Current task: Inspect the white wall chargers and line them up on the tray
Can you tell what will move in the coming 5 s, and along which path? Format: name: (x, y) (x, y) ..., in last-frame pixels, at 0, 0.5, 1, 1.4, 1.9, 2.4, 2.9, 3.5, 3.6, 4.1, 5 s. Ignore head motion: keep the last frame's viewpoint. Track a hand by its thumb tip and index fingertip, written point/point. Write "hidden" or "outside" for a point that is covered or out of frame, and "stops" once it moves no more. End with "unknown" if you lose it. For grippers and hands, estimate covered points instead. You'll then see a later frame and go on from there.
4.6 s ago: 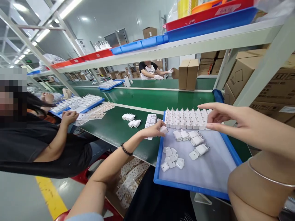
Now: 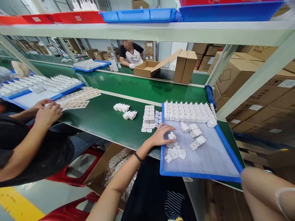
white wall charger: (172, 136) (170, 135) (173, 107) (179, 99) (180, 96) (177, 92) (176, 89) (178, 88) (182, 91) (184, 86) (183, 95)
white charger faceplate: hidden hidden hidden hidden (181, 105) (179, 102) (184, 97) (199, 86) (196, 89) (193, 89) (189, 95)
left hand: (175, 141)/(175, 130) (175, 145)/(177, 135) (179, 108)/(176, 111) (185, 91)/(179, 98) (183, 85)/(180, 94) (179, 81)/(177, 91) (176, 78)/(174, 89) (177, 77)/(178, 87) (181, 79)/(182, 87) (190, 93)/(183, 87) (186, 105)/(190, 95)

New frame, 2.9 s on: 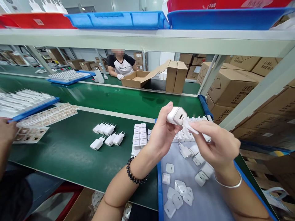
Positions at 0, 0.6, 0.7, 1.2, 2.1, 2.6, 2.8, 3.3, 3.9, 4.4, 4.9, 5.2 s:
white wall charger: (177, 116) (179, 113) (185, 117) (187, 112) (189, 127) (186, 129) (184, 130) (183, 131) (184, 132) (186, 130) stops
white charger faceplate: (190, 128) (213, 115) (208, 119) (202, 117) (199, 130) (195, 133) (193, 133) (191, 135) (191, 136) (192, 133) (190, 131) (190, 131)
left hand: (175, 101)/(174, 115) (176, 98)/(179, 112) (181, 101)/(184, 112) (200, 123)/(186, 111) (198, 145)/(198, 126) (194, 147)/(191, 129) (193, 147)/(189, 130) (192, 151)/(192, 130) (193, 151)/(193, 132) (192, 138)/(194, 131) (191, 126)/(195, 130) (191, 134)/(194, 129)
right hand: (193, 130)/(188, 130) (211, 118)/(213, 123) (206, 121)/(207, 126) (202, 112)/(203, 124) (206, 130)/(207, 126) (197, 133)/(197, 127) (197, 134)/(196, 128) (195, 132)/(203, 132) (192, 130)/(201, 133) (193, 130)/(205, 135) stops

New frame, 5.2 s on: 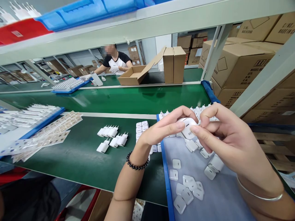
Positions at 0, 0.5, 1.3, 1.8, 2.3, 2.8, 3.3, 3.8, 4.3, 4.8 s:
white wall charger: (186, 127) (180, 125) (175, 129) (172, 129) (174, 130) (179, 131) (179, 134) (177, 131) (178, 134) (176, 137)
white charger faceplate: (189, 128) (181, 125) (176, 131) (172, 130) (174, 132) (180, 132) (180, 134) (177, 132) (178, 135) (177, 137)
left hand: (188, 133)/(193, 124) (190, 145)/(187, 121) (194, 148)/(179, 129) (185, 136)/(178, 131) (175, 112)/(179, 129) (180, 110)/(181, 129) (180, 105)/(183, 129) (179, 107)/(181, 128) (177, 110)/(175, 129) (176, 112)/(174, 133)
right hand: (192, 125)/(206, 131) (189, 123)/(201, 130) (187, 127)/(191, 131) (187, 128)/(186, 132) (180, 132)/(188, 133) (175, 142)/(179, 127) (174, 147)/(175, 130) (175, 144)/(174, 129) (179, 137)/(174, 130) (174, 141)/(171, 132)

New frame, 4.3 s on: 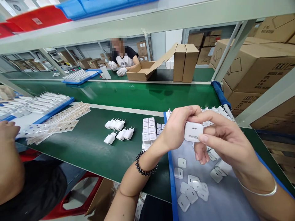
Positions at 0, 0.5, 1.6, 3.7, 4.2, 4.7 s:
white wall charger: (194, 131) (192, 134) (192, 137) (212, 131) (236, 129) (237, 135)
white charger faceplate: (194, 132) (193, 134) (193, 139) (211, 131) hidden hidden
left hand: (194, 107)/(190, 126) (195, 108)/(189, 130) (189, 108)/(197, 133) (211, 137)/(210, 129) (224, 135)/(231, 133) (196, 128)/(197, 126)
right hand: (195, 134)/(190, 127) (191, 138)/(187, 128) (198, 147)/(190, 129) unknown

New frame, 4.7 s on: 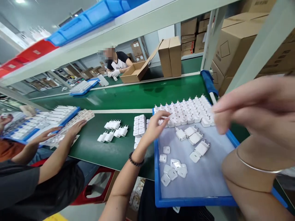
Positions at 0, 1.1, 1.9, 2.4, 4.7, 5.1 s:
white wall charger: hidden hidden (180, 111) (179, 111) (173, 130) (198, 110)
white wall charger: hidden hidden (178, 140) (179, 140) (154, 147) (179, 140)
left hand: (171, 120)/(174, 118) (173, 126)/(175, 130) (179, 145)/(177, 136) (183, 144)/(182, 132) (159, 133)/(159, 146) (181, 147)/(179, 139)

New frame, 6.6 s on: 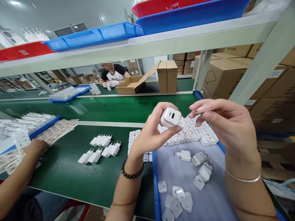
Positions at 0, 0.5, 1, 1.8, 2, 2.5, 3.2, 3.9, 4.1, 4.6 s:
white wall charger: (171, 117) (171, 125) (172, 128) (173, 129) (173, 129) (171, 128) (175, 133) stops
white charger faceplate: (196, 114) (189, 124) (198, 125) (198, 119) (189, 122) (181, 129) (183, 134) stops
left hand: (186, 132)/(177, 113) (179, 141)/(176, 117) (182, 146)/(179, 115) (182, 147)/(181, 126) (181, 144)/(185, 126) (179, 141)/(186, 124) (185, 149)/(193, 127) (185, 150)/(187, 132) (185, 150)/(186, 132) (182, 148)/(187, 130)
right hand: (199, 113)/(200, 113) (188, 125)/(187, 118) (187, 128)/(193, 129) (200, 119)/(193, 115) (192, 124)/(186, 108) (184, 129)/(183, 121) (183, 130)/(194, 124) (181, 135)/(198, 130) (181, 138)/(197, 131) (181, 134)/(199, 131)

